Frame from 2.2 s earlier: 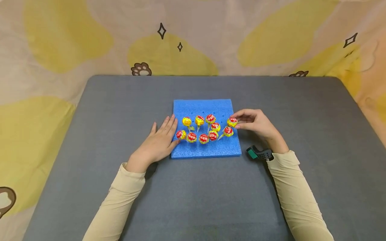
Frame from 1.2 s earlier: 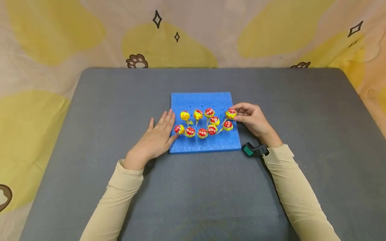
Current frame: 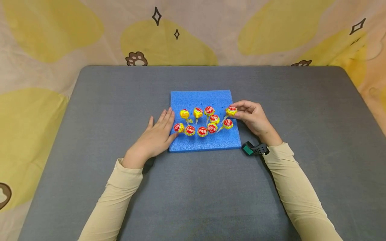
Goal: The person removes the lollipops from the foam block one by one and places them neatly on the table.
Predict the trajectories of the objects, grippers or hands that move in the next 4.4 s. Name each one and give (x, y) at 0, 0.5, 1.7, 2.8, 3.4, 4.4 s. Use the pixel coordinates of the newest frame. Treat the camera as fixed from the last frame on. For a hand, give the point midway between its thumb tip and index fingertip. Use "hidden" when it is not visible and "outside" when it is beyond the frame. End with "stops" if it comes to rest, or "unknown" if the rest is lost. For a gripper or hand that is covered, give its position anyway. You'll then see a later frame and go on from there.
yellow and red wrapped lollipop: (231, 111) (239, 103) (241, 100) (240, 101) stops
right hand: (231, 110) (239, 103) (240, 97) (241, 99) (240, 100) (239, 101)

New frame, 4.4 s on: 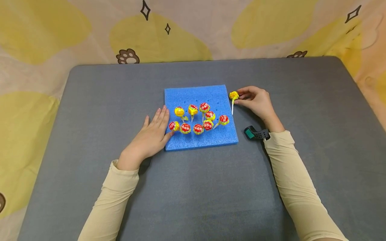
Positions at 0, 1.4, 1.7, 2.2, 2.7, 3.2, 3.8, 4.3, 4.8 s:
yellow and red wrapped lollipop: (224, 120) (224, 120) (224, 120) (224, 120) (224, 120) (224, 120) (225, 118) (231, 109) (243, 101)
right hand: (235, 96) (231, 105) (227, 110) (225, 117) (223, 120) (223, 120) (224, 118) (230, 109) (244, 100)

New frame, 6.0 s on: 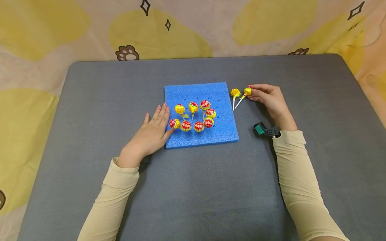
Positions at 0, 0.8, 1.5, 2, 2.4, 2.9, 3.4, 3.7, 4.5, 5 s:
yellow and red wrapped lollipop: (211, 113) (211, 113) (211, 113) (211, 113) (211, 113) (211, 113) (211, 114) (211, 114) (214, 111) (217, 106)
right hand: (247, 88) (244, 91) (244, 91) (248, 89) (241, 89) (220, 107) (213, 114) (212, 114) (214, 110) (218, 107)

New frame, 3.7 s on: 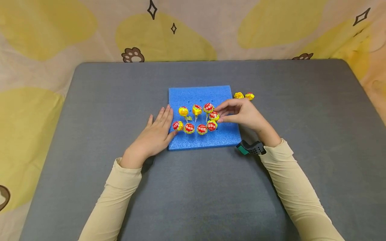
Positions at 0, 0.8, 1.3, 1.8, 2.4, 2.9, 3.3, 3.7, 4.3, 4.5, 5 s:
yellow and red wrapped lollipop: (214, 116) (217, 114) (221, 109) (228, 103) (245, 94) (258, 88) (266, 88) (262, 96) (257, 99) stops
right hand: (215, 116) (218, 113) (221, 110) (228, 103) (245, 92) (259, 87) (266, 86) (262, 94) (257, 98) (257, 98) (260, 96)

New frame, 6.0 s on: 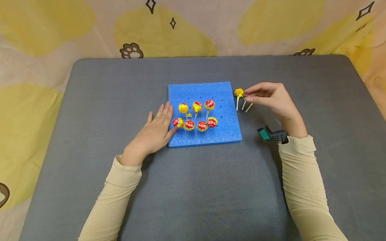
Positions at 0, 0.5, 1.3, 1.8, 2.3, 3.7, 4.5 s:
yellow and red wrapped lollipop: (212, 123) (212, 123) (212, 122) (215, 118) (223, 110) (259, 93) (268, 98)
right hand: (244, 96) (222, 113) (211, 123) (214, 119) (222, 110) (258, 93) (268, 97)

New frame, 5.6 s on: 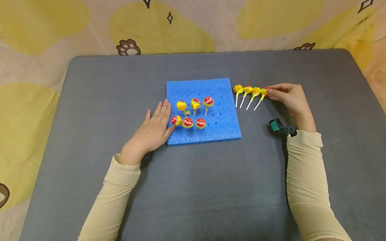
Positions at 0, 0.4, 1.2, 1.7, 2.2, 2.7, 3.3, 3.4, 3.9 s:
right hand: (264, 89) (265, 90) (264, 92) (264, 92) (267, 89) (263, 83) (246, 87) (243, 88) (230, 93)

